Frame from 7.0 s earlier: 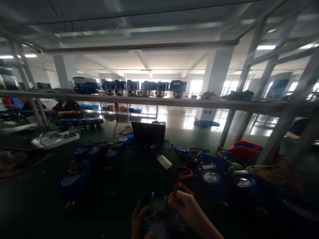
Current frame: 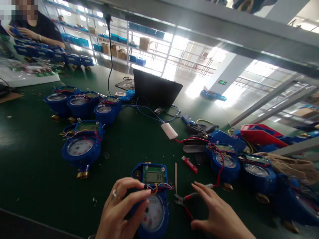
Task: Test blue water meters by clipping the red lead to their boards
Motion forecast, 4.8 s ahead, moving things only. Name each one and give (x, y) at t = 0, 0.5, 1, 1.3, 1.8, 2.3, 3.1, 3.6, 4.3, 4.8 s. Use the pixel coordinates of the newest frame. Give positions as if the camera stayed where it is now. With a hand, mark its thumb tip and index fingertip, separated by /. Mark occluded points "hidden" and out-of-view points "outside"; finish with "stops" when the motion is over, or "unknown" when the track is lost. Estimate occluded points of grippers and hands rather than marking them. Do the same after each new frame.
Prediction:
red test lead: (221, 167) (221, 167) (221, 167) (221, 167) (221, 167) (221, 167) (216, 165) (196, 159) (193, 158) (192, 156)
red-handled cutting pliers: (186, 202) (190, 202) (187, 207) (184, 213) (184, 215) (191, 206) stops
left hand: (140, 198)/(149, 192) (162, 207)/(166, 203) (154, 224)/(161, 218) (159, 229)/(162, 224) (159, 232)/(163, 227) (136, 217)/(147, 217) (151, 185)/(146, 162) (158, 183)/(152, 164) (158, 186)/(152, 164) (158, 186)/(152, 164)
right hand: (195, 220)/(190, 185) (197, 220)/(190, 200) unknown

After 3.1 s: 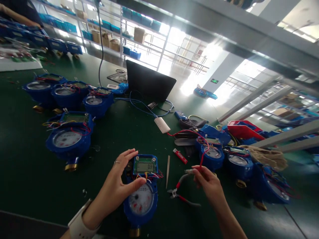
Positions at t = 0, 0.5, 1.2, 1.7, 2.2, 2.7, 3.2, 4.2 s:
red test lead: (203, 155) (185, 148) (182, 148) (182, 147) (178, 144) (175, 142) stops
left hand: (142, 174)/(138, 154) (149, 172)/(143, 155) (149, 175)/(144, 155) stops
right hand: (193, 168)/(191, 168) (169, 169)/(167, 165) (165, 170)/(163, 168) (164, 171)/(163, 169) (162, 169)/(161, 167) stops

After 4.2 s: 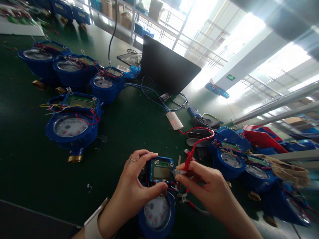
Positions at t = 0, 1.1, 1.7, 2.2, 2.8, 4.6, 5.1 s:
blue water meter: (157, 197) (158, 197) (159, 197) (159, 198) (158, 199) hidden outside

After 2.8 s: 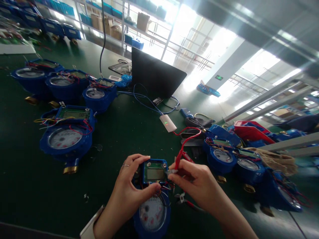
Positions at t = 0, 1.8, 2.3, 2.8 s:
blue water meter: (153, 200) hidden outside outside
red test lead: (183, 145) hidden hidden (194, 161)

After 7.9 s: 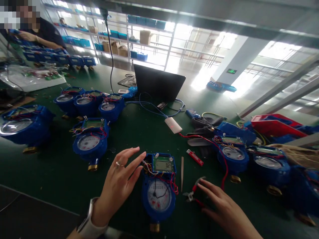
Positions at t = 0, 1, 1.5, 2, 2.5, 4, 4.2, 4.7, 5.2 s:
red test lead: (226, 170) (226, 170) (226, 170) (226, 170) (226, 170) (202, 150) (201, 149) (197, 144) (194, 143)
red-handled cutting pliers: (196, 195) (183, 197) (171, 199) (192, 217) (188, 207) stops
left hand: (138, 166)/(145, 157) (141, 194)/(152, 185) (138, 191)/(150, 182) (125, 188)/(132, 197) (130, 178)/(128, 173) (160, 174)/(157, 155) stops

